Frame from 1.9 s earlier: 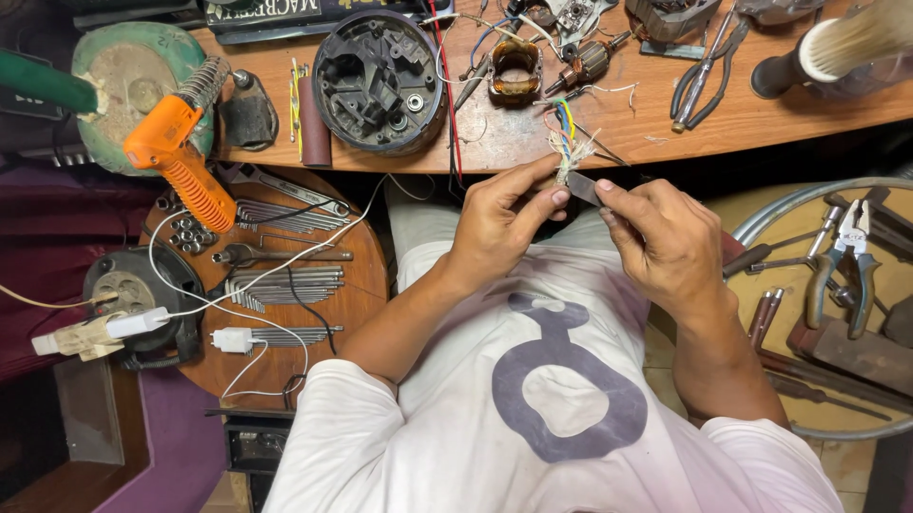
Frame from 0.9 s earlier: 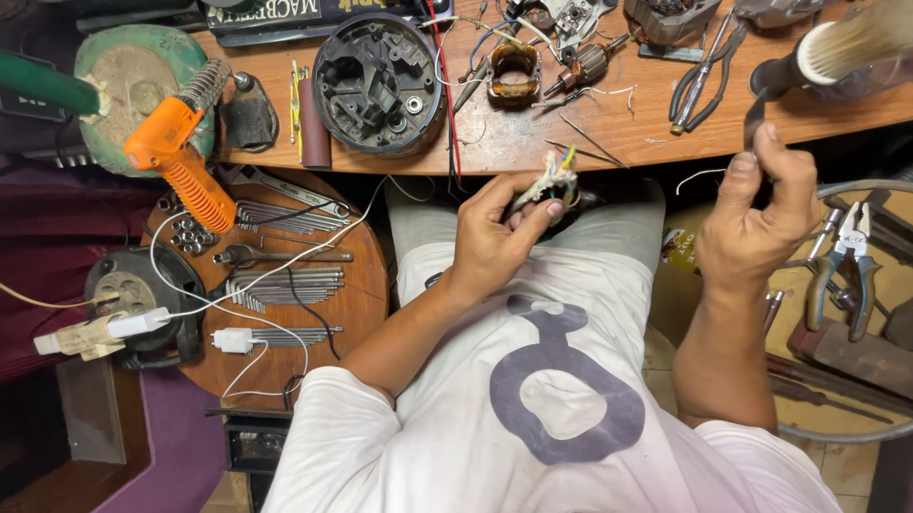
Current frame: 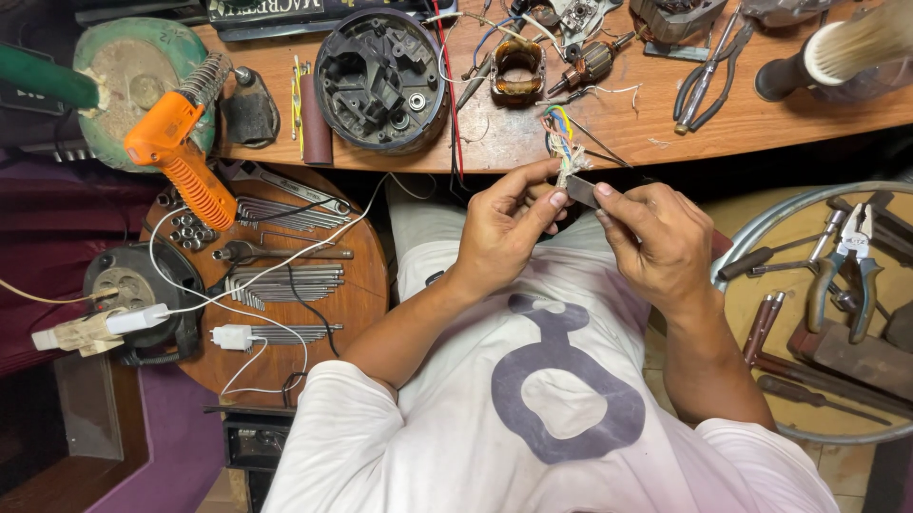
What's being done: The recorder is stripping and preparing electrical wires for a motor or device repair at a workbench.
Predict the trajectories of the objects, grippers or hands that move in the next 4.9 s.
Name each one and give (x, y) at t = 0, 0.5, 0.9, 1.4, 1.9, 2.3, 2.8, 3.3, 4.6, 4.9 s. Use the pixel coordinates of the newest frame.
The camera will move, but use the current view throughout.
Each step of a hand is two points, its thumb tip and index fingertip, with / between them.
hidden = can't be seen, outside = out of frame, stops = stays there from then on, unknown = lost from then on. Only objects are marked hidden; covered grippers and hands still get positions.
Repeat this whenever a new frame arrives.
white multi-core cable with colored wires: (566, 165) (568, 165) (559, 178) (588, 176) (581, 175) (585, 172) (582, 172) (592, 184) (616, 170) (591, 162)
knife with dark red handle: (586, 192) (588, 183) (691, 139) (648, 179) (658, 175) (618, 194) (643, 182) (652, 166) (671, 175) (676, 176)
left hand: (560, 198)/(564, 167) (578, 196)/(570, 171) (567, 200)/(554, 187) (574, 200)/(581, 188) (571, 193)/(572, 183) (581, 198)/(582, 188) (577, 195)/(574, 181) (575, 191)/(579, 189) (578, 199)/(575, 188) (563, 193)/(564, 186)
right hand: (604, 207)/(597, 190) (599, 201)/(598, 181) (694, 166)/(700, 147) (594, 183)/(597, 181) (615, 171)/(625, 159) (587, 184)/(589, 186) (592, 181)/(598, 170) (615, 165)/(603, 165) (606, 195)/(614, 156) (631, 168)/(621, 164)

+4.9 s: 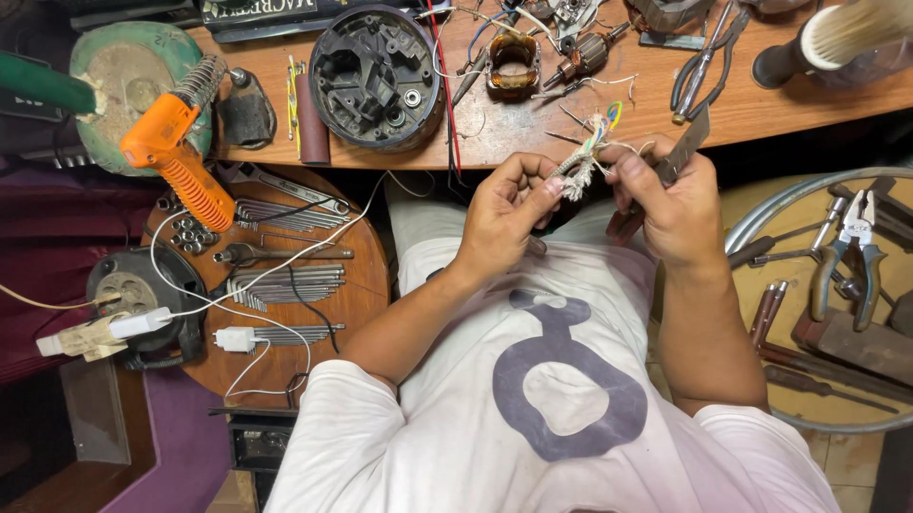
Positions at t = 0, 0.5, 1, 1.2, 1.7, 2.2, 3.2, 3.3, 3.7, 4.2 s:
white multi-core cable with colored wires: (585, 154) (580, 165) (592, 171) (591, 173) (589, 172) (604, 184) (582, 191) (576, 189) (586, 190) (587, 191)
knife with dark red handle: (671, 165) (650, 168) (657, 171) (658, 167) (655, 164) (668, 146) (647, 169) (644, 173) (665, 164) (668, 168)
left hand: (558, 185)/(558, 178) (565, 196)/(560, 182) (586, 196)/(588, 185) (583, 187)/(585, 181) (582, 182)/(582, 169) (611, 232)/(616, 221) (575, 192)/(576, 198) (563, 185)/(569, 191) (577, 198)/(583, 191) (568, 192)/(567, 183)
right hand: (625, 159)/(616, 155) (608, 162)/(601, 173) (600, 167)/(596, 172) (607, 172)/(603, 188) (607, 156)/(603, 166) (622, 134)/(609, 135) (588, 183)/(586, 149) (584, 184)/(588, 145) (615, 158)/(626, 136) (609, 176)/(636, 154)

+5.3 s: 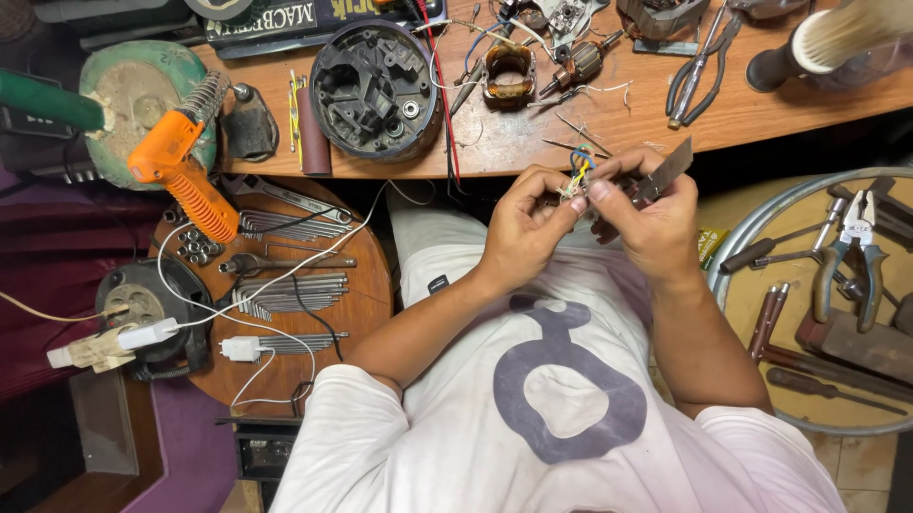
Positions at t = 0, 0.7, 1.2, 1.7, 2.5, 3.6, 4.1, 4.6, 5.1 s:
white multi-core cable with colored wires: (578, 187) (597, 189) (583, 164) (602, 152) (588, 156) (597, 174) (587, 178) (580, 176) (588, 181)
knife with dark red handle: (655, 184) (684, 147) (653, 172) (679, 141) (664, 172) (659, 162) (662, 178) (652, 176) (656, 172)
left hand: (584, 201)/(580, 193) (591, 209)/(593, 208) (580, 168)/(579, 162) (585, 162)/(591, 162) (573, 172)/(575, 154) (585, 206)/(584, 195) (576, 189)/(585, 160) (576, 183)/(566, 168) (586, 191)/(582, 158)
right hand: (589, 184)/(596, 175) (625, 147)/(650, 140) (588, 175)/(618, 153) (632, 137)/(654, 112) (584, 178)/(611, 141) (609, 163)/(631, 157) (603, 170)/(628, 163) (594, 166)/(598, 160) (601, 171)/(604, 168)

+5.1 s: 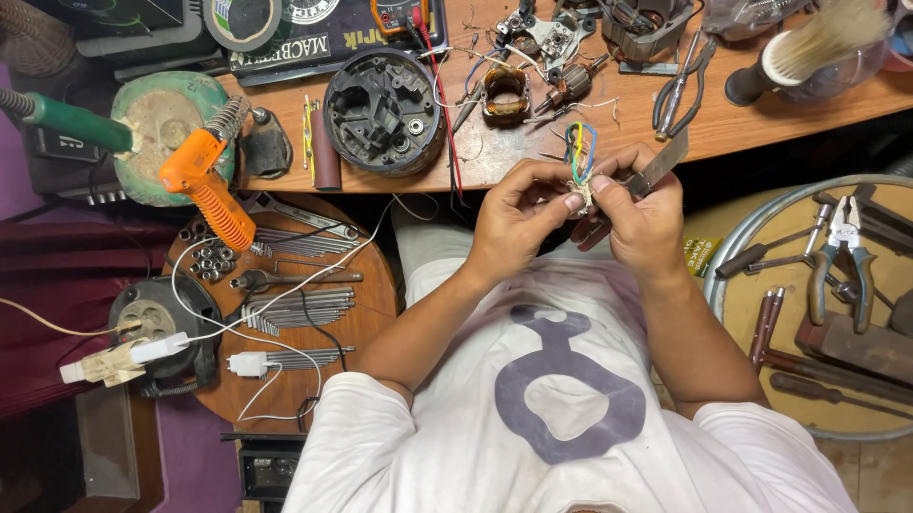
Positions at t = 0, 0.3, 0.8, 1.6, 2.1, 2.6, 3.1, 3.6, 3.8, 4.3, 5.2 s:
white multi-core cable with colored wires: (582, 190) (572, 186) (583, 194) (571, 198) (583, 199) (594, 197) (563, 161) (623, 162) (650, 151) (645, 179) (672, 138)
knife with dark red handle: (645, 180) (637, 175) (654, 180) (631, 189) (646, 178) (652, 167) (657, 182) (676, 167) (705, 153) (684, 203) (719, 138)
left hand: (580, 197)/(575, 167) (571, 194)/(564, 185) (577, 205)/(565, 198) (561, 187)/(569, 179) (560, 221)/(561, 223) (584, 235)/(593, 235) (562, 200)/(566, 197) (584, 237)/(582, 178) (569, 240)/(574, 219) (536, 194)/(538, 164) (565, 243)/(578, 237)
right hand: (594, 180)/(596, 178) (581, 182)/(586, 169) (606, 180)/(601, 179) (580, 181)/(579, 182) (605, 170)/(605, 171) (610, 164)/(608, 164) (605, 195)/(615, 175) (638, 157)/(631, 167) (670, 142)/(662, 153) (654, 189)/(655, 175) (701, 119)/(696, 139)

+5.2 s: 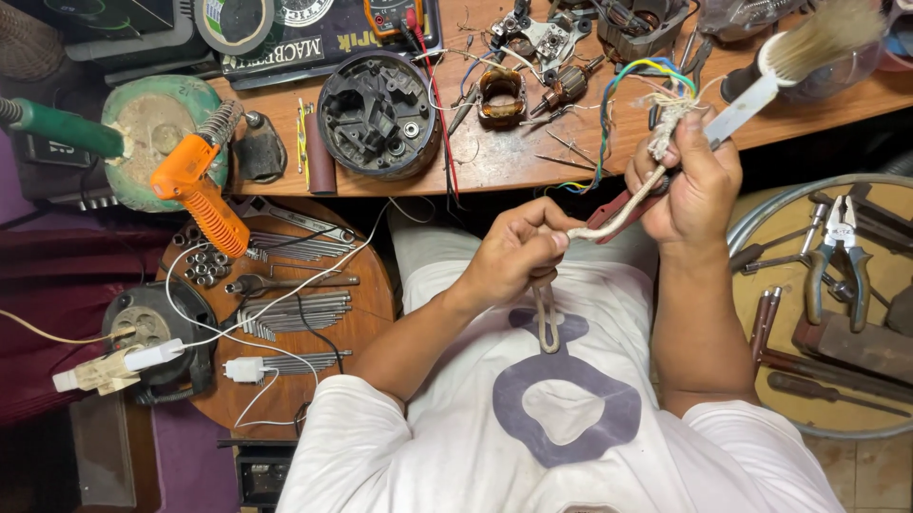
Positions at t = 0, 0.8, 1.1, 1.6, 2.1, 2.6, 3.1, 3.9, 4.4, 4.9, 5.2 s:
white multi-core cable with colored wires: (666, 135) (607, 164) (567, 157) (561, 166) (552, 167) (557, 170) (567, 170) (567, 172) (568, 178) (577, 173) (575, 171)
knife with dark red handle: (713, 135) (663, 167) (614, 188) (571, 213) (576, 210) (581, 203) (596, 206) (581, 203) (588, 204) (579, 208) (580, 202)
left hand: (560, 243)/(573, 236) (585, 222)/(597, 217) (564, 217)/(578, 209) (570, 222)/(575, 209) (571, 215)/(572, 196) (573, 216)/(579, 207) (570, 216)/(572, 201) (580, 220)/(583, 198) (582, 223)/(587, 201) (576, 214)/(579, 192) (581, 215)/(583, 196)
right hand: (695, 116)/(691, 136) (644, 154)/(634, 159) (627, 203)/(633, 172) (585, 225)/(582, 182) (585, 223)/(584, 185) (586, 213)/(581, 181) (613, 195)/(592, 183) (584, 212)/(580, 180) (609, 204)/(592, 193) (591, 218)/(589, 180) (585, 215)/(584, 182)

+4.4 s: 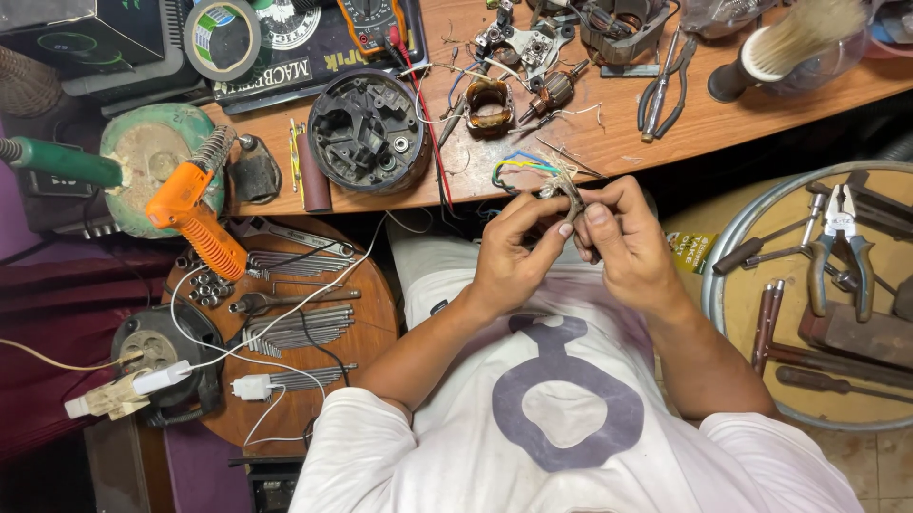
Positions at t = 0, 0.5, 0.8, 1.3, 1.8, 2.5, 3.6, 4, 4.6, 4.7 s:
white multi-core cable with colored wires: (553, 184) (563, 177) (560, 177) (531, 193) (566, 176) (562, 177) (565, 181) stops
left hand: (571, 228)/(574, 205) (565, 219)/(566, 196) (569, 219)/(570, 200) (568, 219)/(574, 209) (559, 214)/(561, 187) (569, 221)/(569, 201) (565, 221)/(563, 195) (571, 225)/(574, 206) (566, 225)/(565, 196) (566, 224)/(565, 195)
right hand: (597, 207)/(580, 197) (578, 223)/(574, 184) (572, 220)/(569, 187) (579, 215)/(571, 193) (592, 215)/(580, 182) (570, 216)/(569, 188) (578, 217)/(574, 186) (578, 209)/(574, 191) (600, 207)/(586, 184) (586, 219)/(580, 185)

